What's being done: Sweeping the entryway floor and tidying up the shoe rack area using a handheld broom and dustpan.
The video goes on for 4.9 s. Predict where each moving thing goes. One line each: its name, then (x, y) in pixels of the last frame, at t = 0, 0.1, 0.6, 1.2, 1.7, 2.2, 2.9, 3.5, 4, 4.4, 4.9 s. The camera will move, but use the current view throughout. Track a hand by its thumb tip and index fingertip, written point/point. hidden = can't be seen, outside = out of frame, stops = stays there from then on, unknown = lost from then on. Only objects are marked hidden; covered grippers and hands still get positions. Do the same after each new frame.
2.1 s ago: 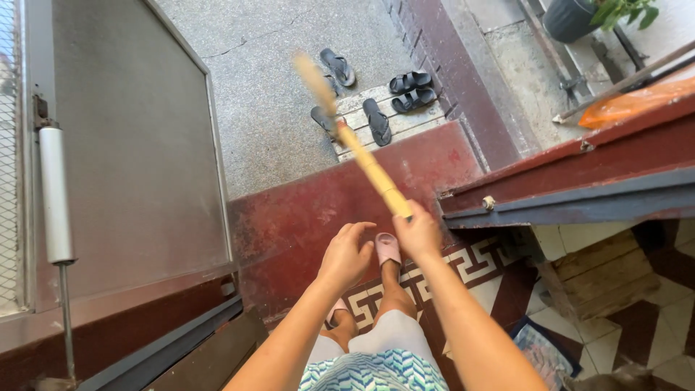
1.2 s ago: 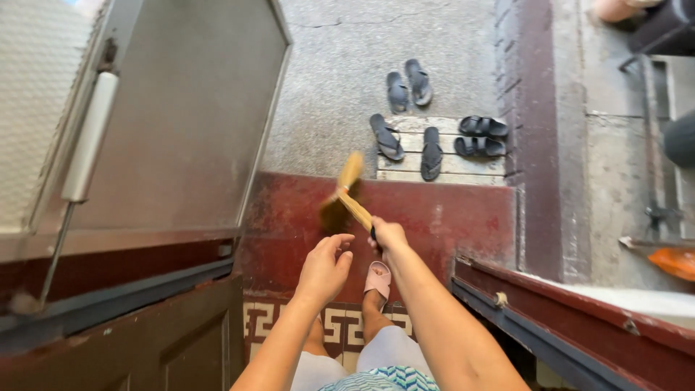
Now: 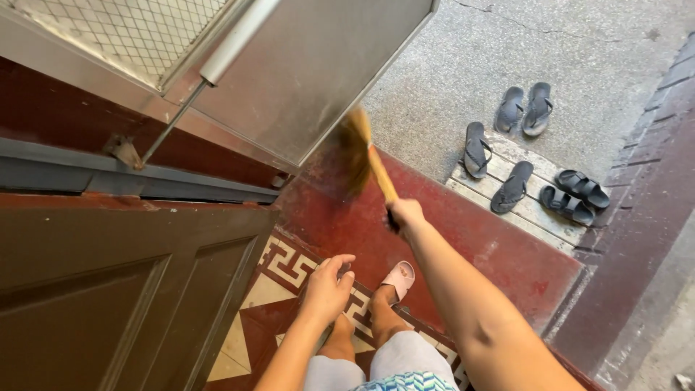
straw broom with yellow handle: (372, 157) (389, 143) (346, 236) (499, 205) (485, 327) (354, 232) outside outside outside outside outside
left hand: (348, 278)/(352, 261) (355, 274)/(358, 255) (369, 279)/(375, 260) (432, 285)/(443, 270) (389, 304)/(402, 292) (380, 330)/(393, 319) outside outside outside outside outside
right hand: (390, 208)/(386, 211) (381, 213)/(382, 213) (385, 299)/(387, 298) (471, 318)/(478, 315) (425, 348)/(437, 364) (365, 335)/(384, 321) outside outside outside outside outside

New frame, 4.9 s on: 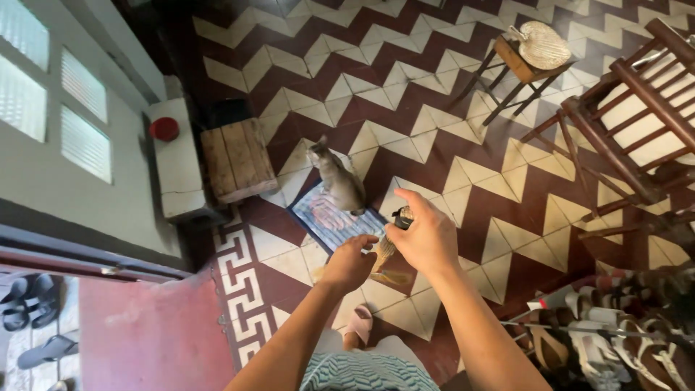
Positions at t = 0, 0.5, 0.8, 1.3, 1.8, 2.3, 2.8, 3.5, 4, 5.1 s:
straw broom with yellow handle: (387, 248) (452, 228) (443, 208) (417, 195) (429, 201) (434, 202) (371, 199) (264, 193) (276, 197) (246, 290)
left hand: (374, 259)/(377, 245) (421, 236)/(424, 224) (425, 228)/(428, 216) (423, 225)/(426, 215) (422, 224)/(424, 215) (418, 226)/(421, 218) (364, 219)/(364, 209) (276, 218)/(275, 210) (293, 216)/(287, 211) (267, 319)/(261, 310)
right hand: (390, 232)/(397, 195) (451, 201)/(454, 175) (449, 190)/(457, 170) (452, 183)/(465, 172) (449, 186)/(461, 176) (448, 188)/(460, 177) (382, 187)/(391, 172) (281, 185)/(282, 171) (281, 192)/(280, 182) (258, 247)/(255, 235)

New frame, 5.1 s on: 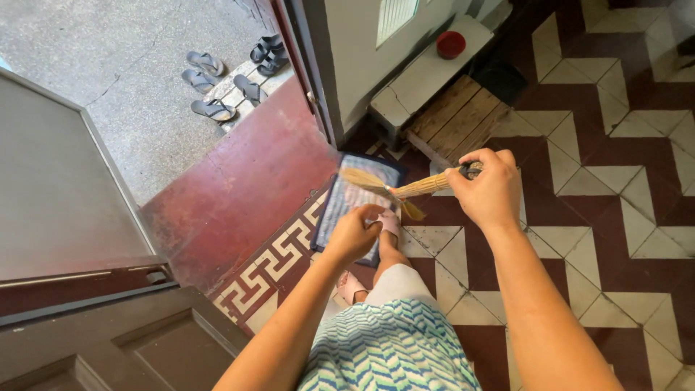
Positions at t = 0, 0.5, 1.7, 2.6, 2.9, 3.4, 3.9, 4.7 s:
straw broom with yellow handle: (400, 192) (396, 194) (402, 187) (523, 207) (620, 183) (556, 222) (471, 298) (574, 306)
left hand: (379, 227)/(382, 214) (341, 230)/(343, 215) (354, 221)/(358, 209) (494, 232)/(491, 220) (533, 242)/(531, 228) (523, 272)/(517, 256) (517, 330)/(509, 312) (532, 380)/(520, 351)
right hand: (451, 177)/(463, 166) (417, 168)/(433, 156) (440, 166)/(459, 157) (598, 196)/(606, 187) outside (565, 246)/(570, 249) (513, 292)/(510, 288) (656, 311)/(655, 298)

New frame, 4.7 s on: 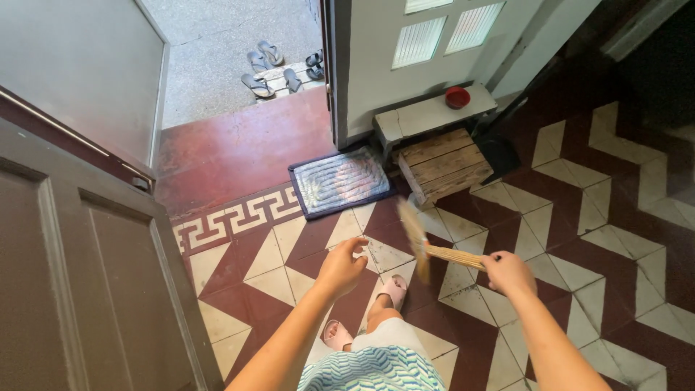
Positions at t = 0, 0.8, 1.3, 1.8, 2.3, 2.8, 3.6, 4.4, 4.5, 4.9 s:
straw broom with yellow handle: (432, 251) (296, 263) (281, 230) (324, 210) (333, 232) (330, 249) (316, 302) outside outside (302, 332)
left hand: (364, 262)/(367, 246) (311, 287)/(313, 275) (341, 265)/(341, 254) (375, 233)/(377, 229) (386, 237)/(384, 238) (386, 250)/(377, 249) (383, 292)/(372, 286) outside outside (320, 339)/(317, 332)
right hand: (483, 261)/(493, 262) (335, 261)/(341, 266) (341, 271)/(346, 273) (370, 241)/(378, 246) (379, 248)/(388, 253) (381, 261)/(394, 265) (377, 300)/(383, 300) outside outside (322, 295)/(326, 293)

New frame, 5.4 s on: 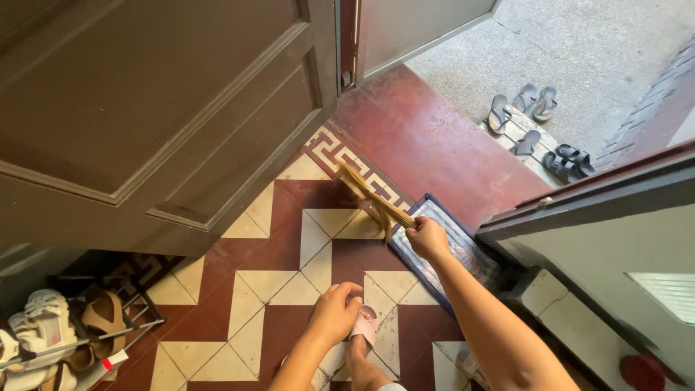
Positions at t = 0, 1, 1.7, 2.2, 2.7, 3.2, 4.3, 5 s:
straw broom with yellow handle: (378, 202) (305, 236) (362, 138) (294, 170) (341, 173) (390, 107) (320, 116) (456, 4)
left hand: (354, 302)/(358, 294) (308, 270)/(314, 260) (323, 205)/(330, 200) (343, 177)/(349, 171) (377, 162)/(382, 159) (391, 139)/(396, 140) (370, 97)/(375, 97) (416, 39)/(418, 42)
right hand: (412, 232)/(413, 227) (342, 241)/(343, 241) (393, 159)/(394, 158) (367, 184)/(361, 184) (376, 181)/(378, 181) (424, 120)/(425, 123) (364, 132)/(365, 134) (453, 44)/(456, 49)

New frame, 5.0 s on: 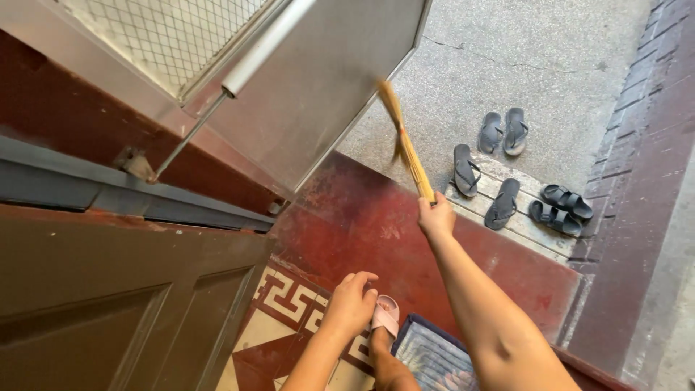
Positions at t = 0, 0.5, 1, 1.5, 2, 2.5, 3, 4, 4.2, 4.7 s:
straw broom with yellow handle: (405, 141) (318, 237) (394, 132) (302, 225) (382, 153) (331, 181) (332, 252) outside hidden hidden
left hand: (369, 295)/(374, 282) (389, 269)/(392, 257) (377, 271)/(378, 259) (368, 259)/(365, 242) (363, 263)/(361, 248) (329, 258)/(326, 237) (256, 346)/(254, 325) outside outside unknown
right hand: (423, 206)/(429, 199) (360, 321)/(359, 328) (398, 198)/(397, 205) (346, 304)/(346, 319) (402, 201)/(400, 206) (356, 253)/(355, 254) (287, 310)/(284, 320) outside outside unknown

